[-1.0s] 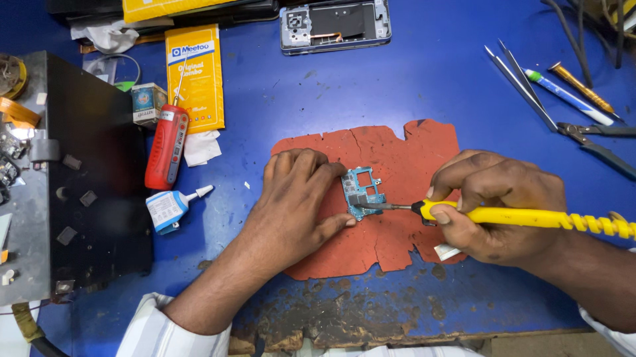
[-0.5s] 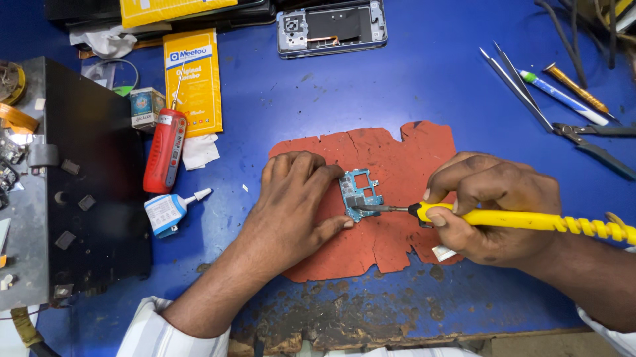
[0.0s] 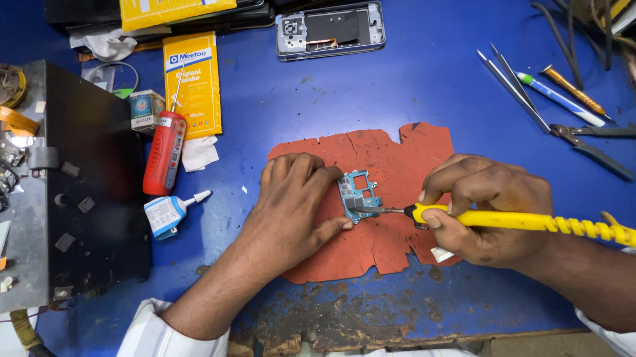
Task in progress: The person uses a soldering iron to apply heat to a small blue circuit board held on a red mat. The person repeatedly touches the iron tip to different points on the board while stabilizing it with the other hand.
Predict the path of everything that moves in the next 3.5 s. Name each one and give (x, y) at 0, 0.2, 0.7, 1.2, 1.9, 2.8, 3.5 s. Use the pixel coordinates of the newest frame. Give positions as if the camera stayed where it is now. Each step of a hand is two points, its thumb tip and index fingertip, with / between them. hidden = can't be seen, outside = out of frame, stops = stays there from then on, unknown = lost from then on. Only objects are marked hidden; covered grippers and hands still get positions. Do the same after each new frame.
yellow soldering iron: (489, 218) (493, 217) (490, 203) (490, 204) (491, 197) stops
right hand: (425, 212)/(456, 199) (430, 209)/(463, 197) (432, 191)/(467, 181) (432, 195)/(465, 182) (434, 185)/(467, 175) (431, 184)/(465, 174) (428, 189)/(460, 176)

